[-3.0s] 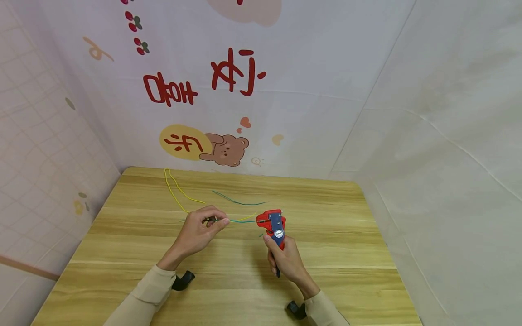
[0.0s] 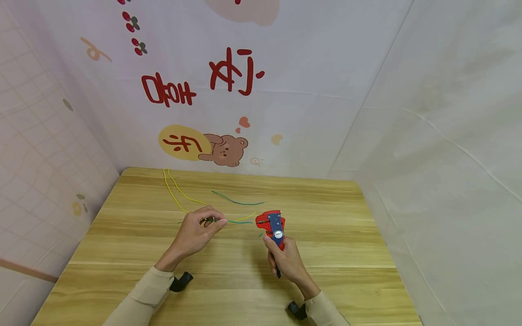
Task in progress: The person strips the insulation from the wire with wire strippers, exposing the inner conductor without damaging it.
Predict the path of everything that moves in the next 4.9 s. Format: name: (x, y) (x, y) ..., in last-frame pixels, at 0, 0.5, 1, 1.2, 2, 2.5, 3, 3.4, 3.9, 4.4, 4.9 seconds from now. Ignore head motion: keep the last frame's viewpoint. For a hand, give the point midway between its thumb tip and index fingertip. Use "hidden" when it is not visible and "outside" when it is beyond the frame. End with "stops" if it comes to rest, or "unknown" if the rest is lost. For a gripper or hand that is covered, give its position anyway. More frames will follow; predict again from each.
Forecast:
red and blue wire stripper: (276, 231) (277, 231) (277, 232) (277, 232) (277, 230) (329, 223) (327, 225) (323, 226) (321, 227) stops
green wire: (219, 220) (219, 220) (219, 220) (219, 220) (219, 219) (170, 215) (175, 214) (184, 209) (197, 197) (216, 190) (227, 186)
right hand: (265, 248) (266, 249) (267, 249) (267, 249) (267, 248) (317, 232) (314, 233) (310, 233) stops

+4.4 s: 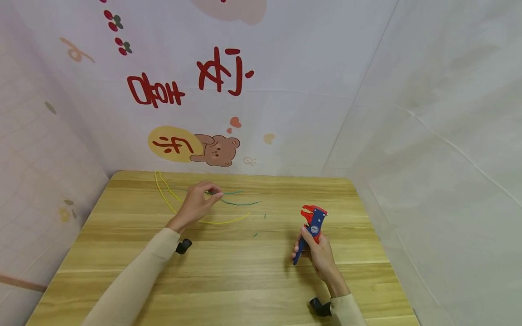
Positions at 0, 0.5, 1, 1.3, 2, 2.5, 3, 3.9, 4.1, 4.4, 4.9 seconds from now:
red and blue wire stripper: (314, 227) (312, 228) (312, 229) (313, 229) (313, 228) (313, 229) (313, 229) (307, 227) (303, 226) (300, 226) (297, 228)
green wire: (207, 192) (219, 187) (226, 188) (228, 189) (228, 192) (228, 198) stops
left hand: (221, 196) (233, 192) (239, 192) (241, 192) (243, 197) (242, 197) (234, 198) (214, 217) (213, 222) (213, 226) (211, 230)
right hand: (301, 235) (300, 235) (300, 236) (301, 236) (301, 236) (300, 237) (300, 237) (294, 234) (291, 234) (289, 234) (286, 237)

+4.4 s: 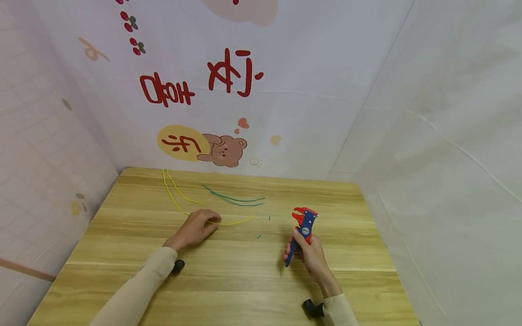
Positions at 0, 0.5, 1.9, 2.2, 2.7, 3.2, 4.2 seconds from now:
red and blue wire stripper: (304, 229) (302, 231) (285, 233) (278, 235) (272, 237) (269, 240) (270, 242)
long yellow wire: (176, 206) (176, 207) (167, 219) (168, 219) (170, 218) stops
left hand: (218, 225) (216, 229) (210, 235) (209, 237) (209, 238) stops
right hand: (293, 237) (290, 239) (274, 249) (267, 252) (262, 256) (260, 260) (259, 263)

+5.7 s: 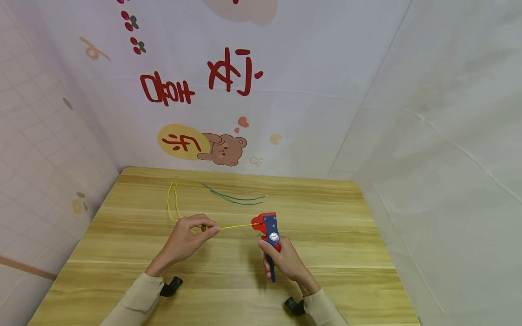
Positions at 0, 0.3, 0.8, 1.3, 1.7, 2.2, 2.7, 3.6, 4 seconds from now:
red and blue wire stripper: (272, 235) (272, 233) (270, 233) (271, 230) (271, 229) (271, 230) (273, 229) (292, 231) (300, 232)
right hand: (260, 253) (261, 252) (258, 250) (261, 248) (260, 247) (261, 248) (263, 248) (281, 246) (289, 247)

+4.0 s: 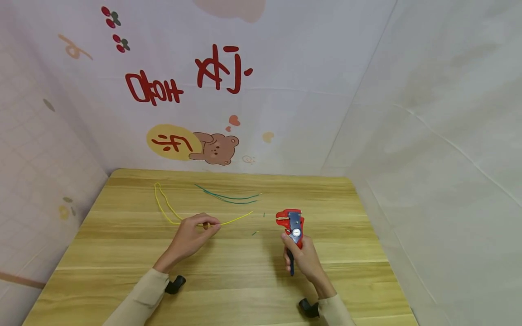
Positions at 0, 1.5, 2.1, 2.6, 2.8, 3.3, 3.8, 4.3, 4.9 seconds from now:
red and blue wire stripper: (294, 230) (307, 232) (308, 231) (308, 231) (307, 231) (308, 231) (313, 227) (320, 222) (325, 218)
long yellow wire: (166, 217) (182, 208) stops
left hand: (219, 229) (231, 217) stops
right hand: (283, 246) (293, 243) (295, 242) (295, 241) (295, 241) (296, 241) (301, 238) (312, 237) (320, 233)

